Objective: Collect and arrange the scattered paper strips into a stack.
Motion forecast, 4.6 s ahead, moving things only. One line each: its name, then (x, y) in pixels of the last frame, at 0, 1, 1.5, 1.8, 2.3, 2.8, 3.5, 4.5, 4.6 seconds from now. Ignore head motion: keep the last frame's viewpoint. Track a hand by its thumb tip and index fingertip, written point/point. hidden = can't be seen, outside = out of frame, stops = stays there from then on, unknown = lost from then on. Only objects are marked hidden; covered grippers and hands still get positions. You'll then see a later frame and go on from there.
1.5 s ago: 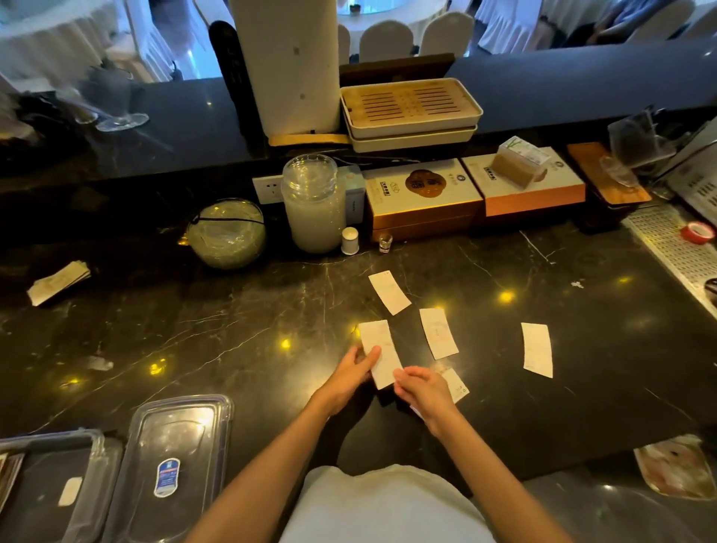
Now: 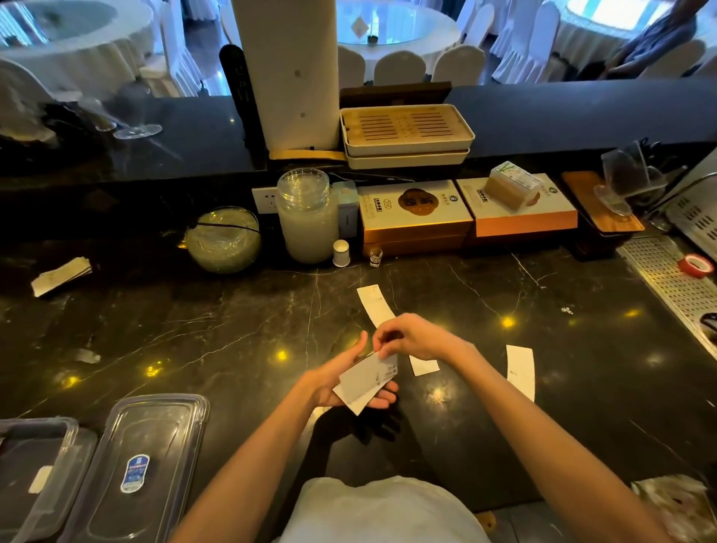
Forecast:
stack of paper strips: (361, 391) (347, 355) (344, 354) (324, 349) (307, 353) (378, 344) (365, 369) (193, 453) (152, 451)
white paper strip: (423, 360) (419, 348) (343, 350) hidden hidden hidden hidden hidden hidden
white paper strip: (375, 305) (375, 305) (375, 305) (371, 300) (378, 309) (375, 342) hidden hidden hidden
white paper strip: (521, 372) (521, 372) (521, 372) (521, 372) (521, 372) (521, 372) (519, 366) (197, 447) hidden
left hand: (370, 334)/(395, 377) (359, 331)/(353, 326) (351, 335)/(351, 335) (336, 338)/(328, 320) (315, 327)/(305, 327) (360, 313)/(380, 322) (350, 327)/(370, 338) (189, 381)/(239, 415) (142, 383)/(200, 409)
right hand: (380, 355)/(376, 354) (422, 361)/(440, 353) (353, 358)/(353, 353) (372, 313)/(369, 313) (374, 329)/(383, 318) (367, 369)/(367, 359) (508, 387)/(530, 390) (233, 411)/(221, 421) (191, 424)/(172, 426)

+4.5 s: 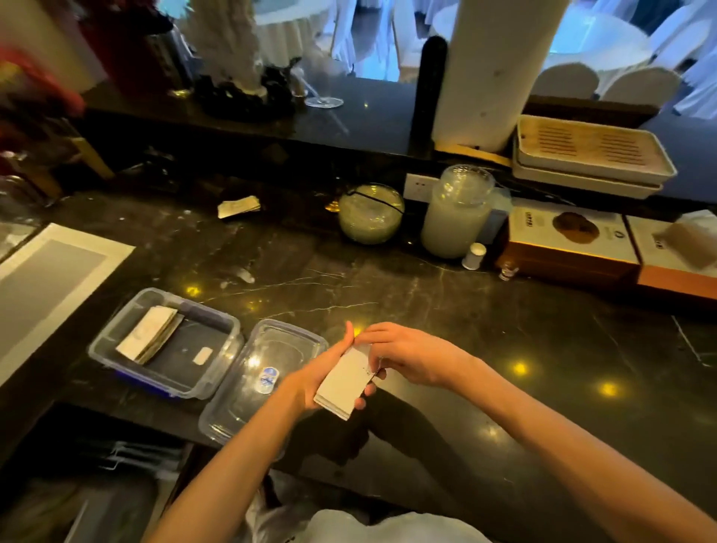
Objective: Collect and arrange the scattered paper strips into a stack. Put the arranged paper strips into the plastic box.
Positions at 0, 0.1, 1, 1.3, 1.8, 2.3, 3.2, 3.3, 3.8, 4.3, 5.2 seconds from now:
stack of paper strips: (345, 382) (316, 366) (184, 333) (161, 307) (150, 260) (208, 249) (202, 236) (203, 237) (237, 199) (242, 203) (244, 206)
left hand: (355, 322)/(384, 366) (321, 311)/(355, 349) (183, 294)/(204, 282) (161, 282)/(173, 268) (153, 261)/(178, 229) (203, 254)/(212, 246) (195, 231)/(199, 231) (198, 237)/(197, 230) (231, 198)/(220, 200) (232, 210)/(232, 196) (238, 214)/(234, 192)
right hand: (382, 362)/(373, 365) (349, 358)/(337, 354) (153, 383)/(187, 321) (208, 274)/(226, 281) (162, 263)/(164, 241) (213, 255)/(226, 227) (222, 242)/(214, 229) (223, 249)/(212, 233) (250, 190)/(257, 186) (251, 207)/(257, 187) (250, 222)/(254, 199)

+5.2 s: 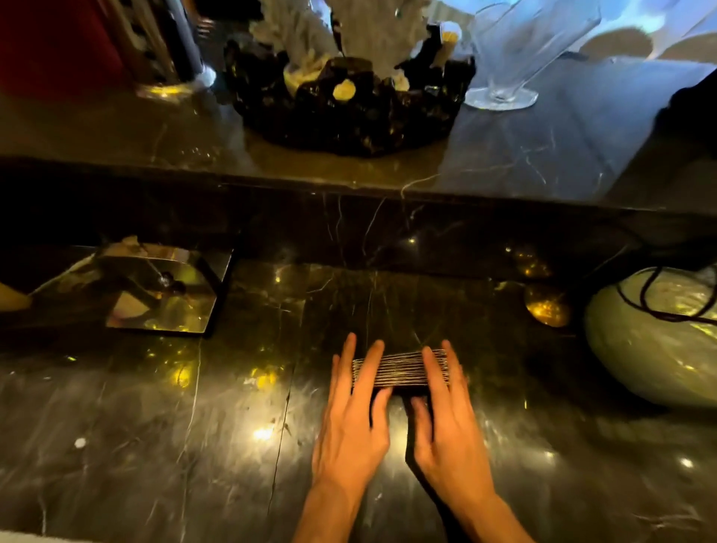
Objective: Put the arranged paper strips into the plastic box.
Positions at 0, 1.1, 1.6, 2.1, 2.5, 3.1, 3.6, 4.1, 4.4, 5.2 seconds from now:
stack of paper strips: (400, 368) (401, 431) outside outside outside outside outside outside outside outside
left hand: (386, 388)/(381, 343) (365, 469)/(373, 422) outside outside outside unknown
right hand: (415, 400)/(426, 349) (435, 467)/(425, 425) outside unknown

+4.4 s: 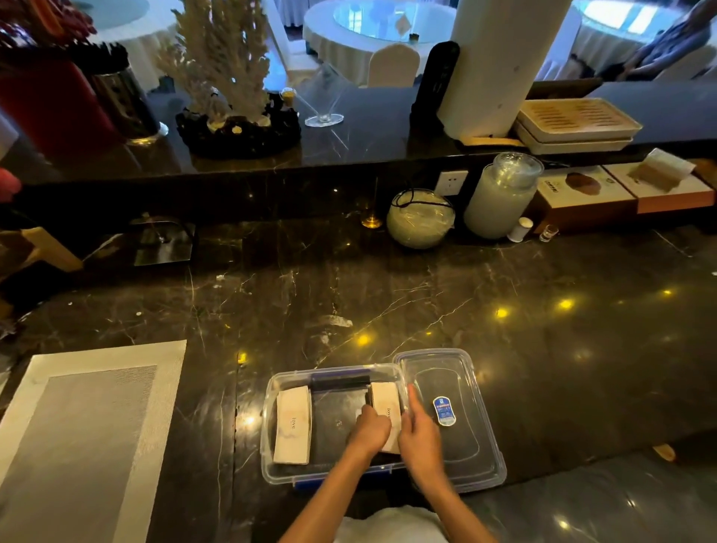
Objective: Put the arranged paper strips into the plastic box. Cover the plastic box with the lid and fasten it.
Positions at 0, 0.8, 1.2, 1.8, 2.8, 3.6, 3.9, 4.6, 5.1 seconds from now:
clear plastic lid with blue sticker: (447, 415) (447, 415) (447, 415) (447, 415) (447, 415) (447, 415) (449, 416) (458, 331) (335, 406)
left hand: (388, 419)/(386, 412) (377, 418)/(382, 404) (278, 406)/(270, 379) (277, 422)/(280, 384) (271, 420)/(273, 402) (313, 369)/(302, 351) (418, 342)/(416, 336) (400, 288)/(398, 274) (260, 414)/(258, 416)
right hand: (403, 415)/(409, 381) (404, 415)/(415, 381) (349, 403)/(347, 386) (301, 419)/(296, 410) (396, 391)/(394, 371) (450, 396)/(438, 396) (496, 483)/(486, 499) (502, 383)/(505, 357) (396, 393)/(398, 368)

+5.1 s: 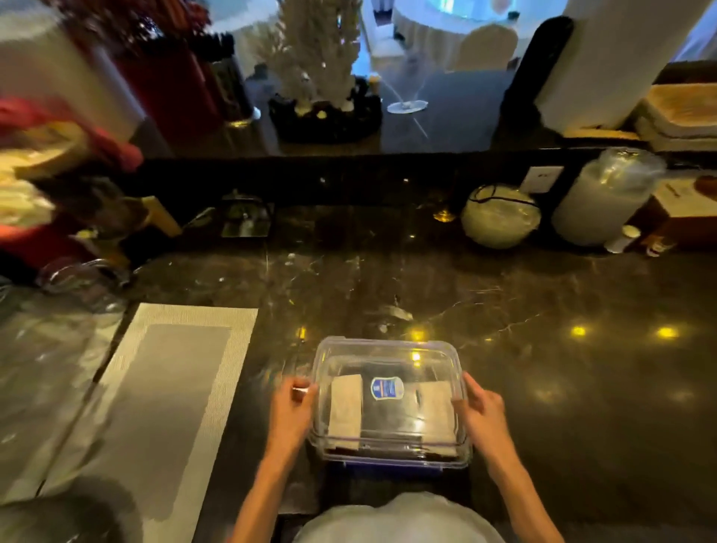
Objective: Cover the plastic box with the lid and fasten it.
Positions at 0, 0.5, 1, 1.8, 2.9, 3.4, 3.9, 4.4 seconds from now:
clear plastic lid with blue sticker: (388, 395) (395, 408) stops
left hand: (316, 389)/(314, 390) (327, 403)/(321, 400) (327, 405)/(319, 399) (392, 361)/(387, 323) (385, 381)/(391, 359) (353, 482)/(367, 425) (357, 469)/(366, 426) (357, 462)/(366, 423)
right hand: (452, 396)/(457, 371) (459, 418)/(465, 387) (458, 416)/(468, 383) (393, 407)/(419, 365) (412, 405)/(424, 367) (433, 492)/(431, 438) (434, 479)/(431, 434) (434, 475)/(430, 433)

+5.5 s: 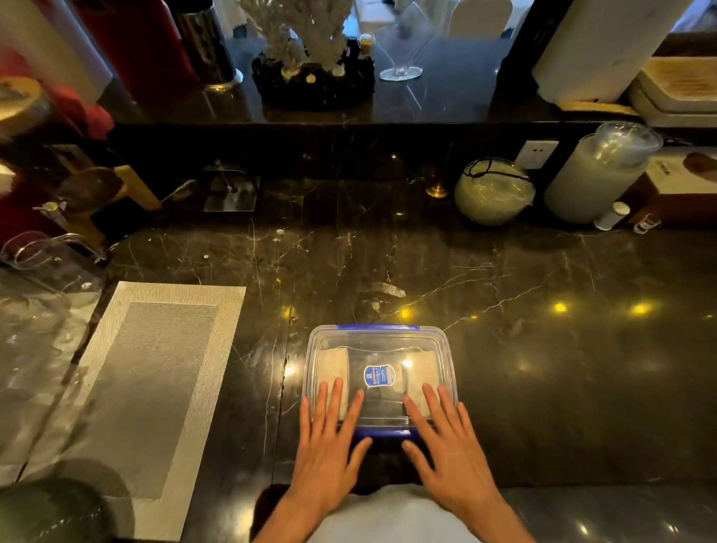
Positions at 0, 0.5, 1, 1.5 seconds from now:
clear plastic box with blue latches: (379, 384) (371, 296) (362, 194) (362, 184)
clear plastic lid with blue sticker: (379, 376) (371, 287) (362, 184) (362, 174)
left hand: (368, 438)/(355, 390) (361, 337)/(352, 302) (354, 216)/(346, 193) (354, 209)/(347, 183)
right hand: (408, 441)/(410, 392) (397, 330)/(398, 298) (382, 215)/(382, 190) (381, 205)/(383, 178)

